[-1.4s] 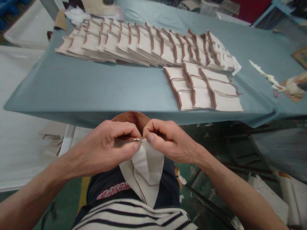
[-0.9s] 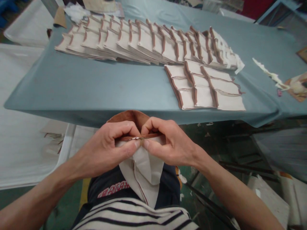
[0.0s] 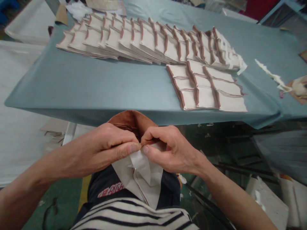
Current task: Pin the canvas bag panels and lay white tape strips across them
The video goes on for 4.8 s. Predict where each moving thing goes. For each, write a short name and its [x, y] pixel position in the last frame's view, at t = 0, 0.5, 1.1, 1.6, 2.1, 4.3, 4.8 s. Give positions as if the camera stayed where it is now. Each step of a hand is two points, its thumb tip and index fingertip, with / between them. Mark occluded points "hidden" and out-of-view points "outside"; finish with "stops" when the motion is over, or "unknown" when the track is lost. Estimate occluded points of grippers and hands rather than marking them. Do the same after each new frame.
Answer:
cream canvas bag with brown lining: [137, 160] [138, 162] [140, 163] [141, 161] [141, 161] [107, 153] hidden
left hand: [138, 145]/[121, 160] [137, 148]/[119, 163] [142, 148]/[128, 164] [142, 148]/[132, 162] [148, 144]/[129, 154] [16, 147]/[9, 176] unknown
right hand: [146, 148]/[146, 153] [140, 148]/[157, 159] [147, 148]/[153, 158] [141, 152]/[158, 161] [149, 145]/[155, 155] unknown

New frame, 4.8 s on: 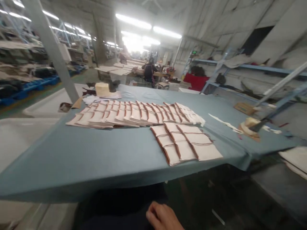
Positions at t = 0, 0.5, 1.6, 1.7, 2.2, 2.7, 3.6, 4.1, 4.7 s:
cream canvas bag with brown lining: [166, 144] [166, 144] [134, 160] [131, 155] [132, 166] [148, 204] [141, 226] [141, 229] [141, 225]
right hand: [149, 213]/[149, 218] [183, 175]/[182, 172] [176, 154]/[179, 149] [154, 170]/[156, 159] [143, 181]/[139, 181] [163, 223]/[161, 227] [134, 209]/[142, 212] [134, 213]/[143, 219] [136, 206]/[140, 211]

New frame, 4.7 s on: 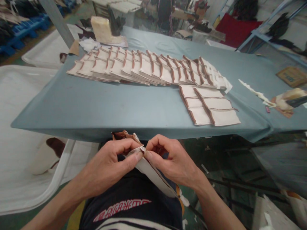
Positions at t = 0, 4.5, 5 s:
cream canvas bag with brown lining: [148, 166] [163, 125] [126, 149]
white tape strip: hidden [184, 82] [142, 139]
left hand: [140, 152]/[141, 162] [156, 110]/[154, 123] [131, 134]/[132, 150]
right hand: [143, 152]/[147, 156] [184, 82]/[186, 92] [139, 139]/[142, 150]

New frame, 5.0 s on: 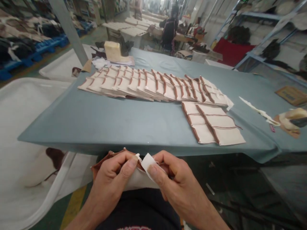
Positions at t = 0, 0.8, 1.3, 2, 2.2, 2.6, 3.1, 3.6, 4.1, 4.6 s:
cream canvas bag with brown lining: [132, 174] [128, 191] [131, 185] [125, 178] [119, 178] [115, 181] [129, 212] outside outside [143, 224]
white tape strip: [149, 165] [146, 184] [147, 182] [147, 178] [141, 178] [143, 188] [131, 203] outside outside outside
left hand: [138, 158]/[137, 174] [134, 175]/[137, 188] [136, 170]/[138, 180] [136, 174]/[138, 179] [135, 174]/[140, 177] [139, 187]/[142, 197] [123, 189]/[121, 199] [138, 198]/[133, 215] [138, 196]/[133, 213] [133, 188]/[138, 193]
right hand: [146, 166]/[148, 177] [142, 182]/[150, 195] [141, 176]/[148, 189] [142, 172]/[149, 187] [141, 168]/[147, 185] [136, 170]/[138, 190] [141, 187]/[139, 218] outside/[140, 187] [134, 212]/[155, 210] [146, 199]/[155, 201]

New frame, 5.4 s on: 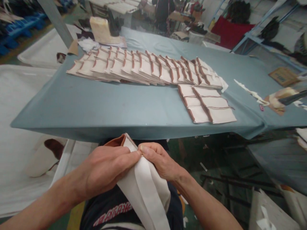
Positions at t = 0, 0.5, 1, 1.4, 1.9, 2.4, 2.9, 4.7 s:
cream canvas bag with brown lining: [141, 181] [147, 183] [148, 183] [160, 179] [143, 166] [140, 178] [156, 189] [134, 191]
white tape strip: [150, 190] [151, 187] [159, 195] [158, 200] [120, 190] [93, 183] hidden hidden
left hand: [129, 162]/[144, 162] [129, 192]/[137, 154] [111, 174]/[133, 155] [171, 160]/[136, 170] unknown
right hand: [141, 149]/[147, 163] [138, 145]/[137, 162] [150, 156]/[157, 167] [151, 165]/[170, 173] [153, 218]/[159, 211] [153, 167]/[158, 161] [146, 174]/[159, 169] [132, 166]/[140, 165]

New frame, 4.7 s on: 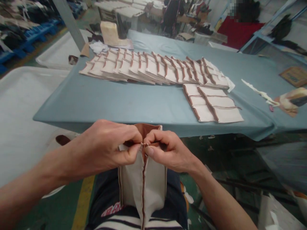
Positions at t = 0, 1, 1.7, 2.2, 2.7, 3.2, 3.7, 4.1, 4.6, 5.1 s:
cream canvas bag with brown lining: [143, 174] [139, 169] [142, 170] [145, 171] [149, 170] [150, 175] [150, 175] [148, 175] [147, 176] [144, 178]
left hand: [133, 143]/[133, 151] [139, 143]/[127, 153] [139, 144]/[138, 154] [145, 146]/[143, 156] [154, 148]/[146, 158] [149, 156]/[142, 166] [147, 156]/[138, 166] [148, 156]/[141, 167] [147, 157]/[136, 164] [150, 157]/[142, 168]
right hand: [141, 152]/[148, 152] [135, 152]/[150, 152] [150, 144]/[147, 147] [153, 146]/[151, 151] [162, 142]/[162, 155] [161, 148]/[160, 153] [161, 159]/[160, 160] [161, 148]/[156, 154] [160, 152]/[157, 157] [155, 150]/[157, 156]

